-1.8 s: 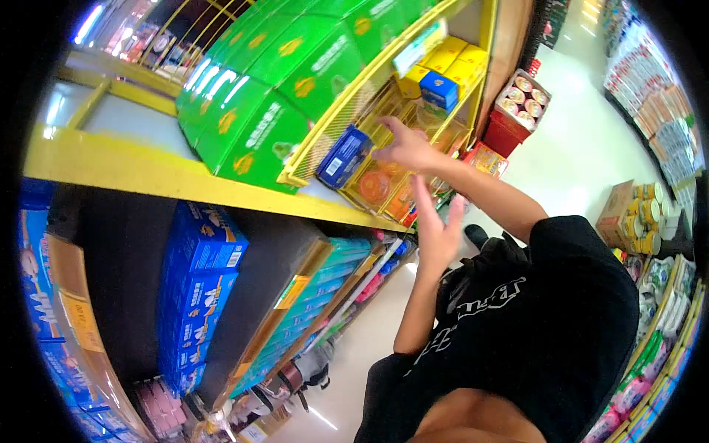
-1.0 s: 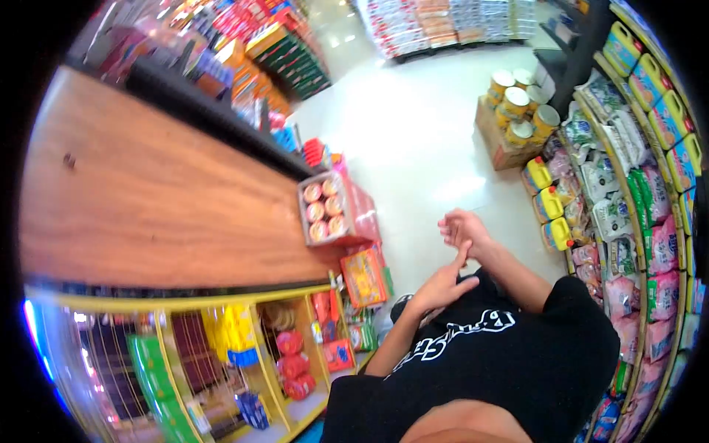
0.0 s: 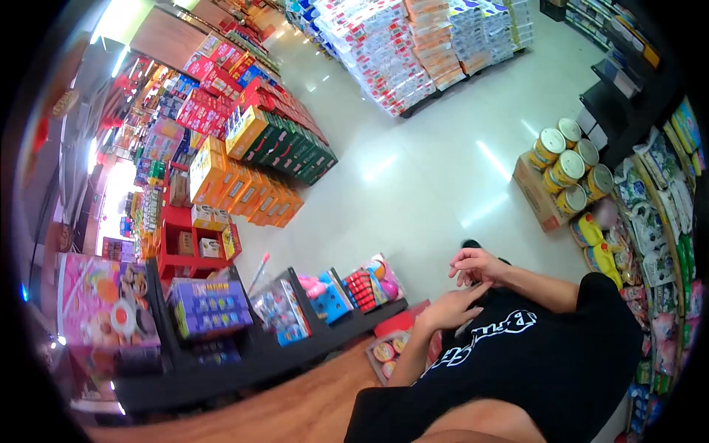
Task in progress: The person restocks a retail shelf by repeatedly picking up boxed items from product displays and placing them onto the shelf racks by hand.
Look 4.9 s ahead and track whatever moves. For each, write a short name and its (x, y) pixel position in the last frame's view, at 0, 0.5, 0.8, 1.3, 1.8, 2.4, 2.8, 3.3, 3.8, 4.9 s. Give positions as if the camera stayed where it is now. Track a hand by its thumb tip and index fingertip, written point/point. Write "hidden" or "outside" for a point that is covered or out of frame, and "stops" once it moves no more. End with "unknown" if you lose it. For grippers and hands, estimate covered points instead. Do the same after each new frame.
small dark blue box: hidden hidden hidden (236, 112) (236, 112) (236, 112) (236, 112) (238, 111) (257, 99) (298, 97)
left hand: (480, 311)/(490, 282) (363, 172)/(363, 153) (322, 143)/(325, 135) (285, 91)/(291, 90) (272, 69)/(274, 70) (259, 86)/(250, 93) (243, 101)/(235, 109) (245, 101)/(238, 109) (257, 92)/(255, 101) (304, 85)/(309, 86)
right hand: (457, 265)/(453, 264) (338, 141)/(335, 148) (298, 128)/(296, 134) (274, 81)/(273, 86) (268, 66)/(266, 71) (265, 77)/(266, 79) (248, 84)/(246, 87) (240, 103)/(237, 107) (257, 95)/(257, 98) (286, 95)/(283, 102)

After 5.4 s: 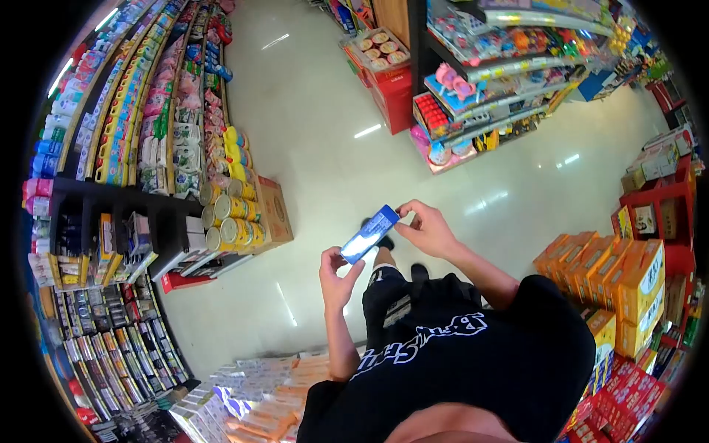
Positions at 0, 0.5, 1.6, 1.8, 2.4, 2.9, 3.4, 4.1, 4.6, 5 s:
small dark blue box: (369, 234) (303, 97) (267, 13) outside outside outside outside outside outside outside
left hand: (361, 262)/(342, 250) (290, 117)/(279, 110) (259, 23)/(255, 23) (263, 6)/(260, 6) outside outside outside outside outside outside
right hand: (398, 227)/(405, 217) (321, 88)/(329, 83) (275, 5)/(280, 3) outside outside outside outside outside outside outside

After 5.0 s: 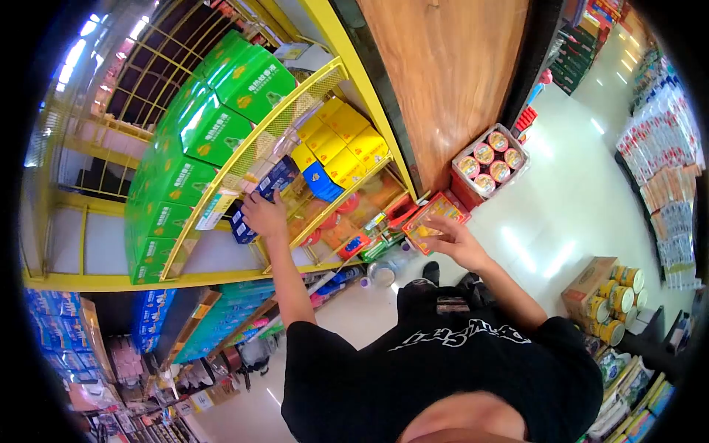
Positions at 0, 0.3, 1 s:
left hand: (275, 192)/(255, 195) (271, 203)/(251, 208) (624, 150)/(625, 141)
right hand: (430, 243)/(428, 216) (472, 224)/(469, 207) (628, 149)/(626, 146)

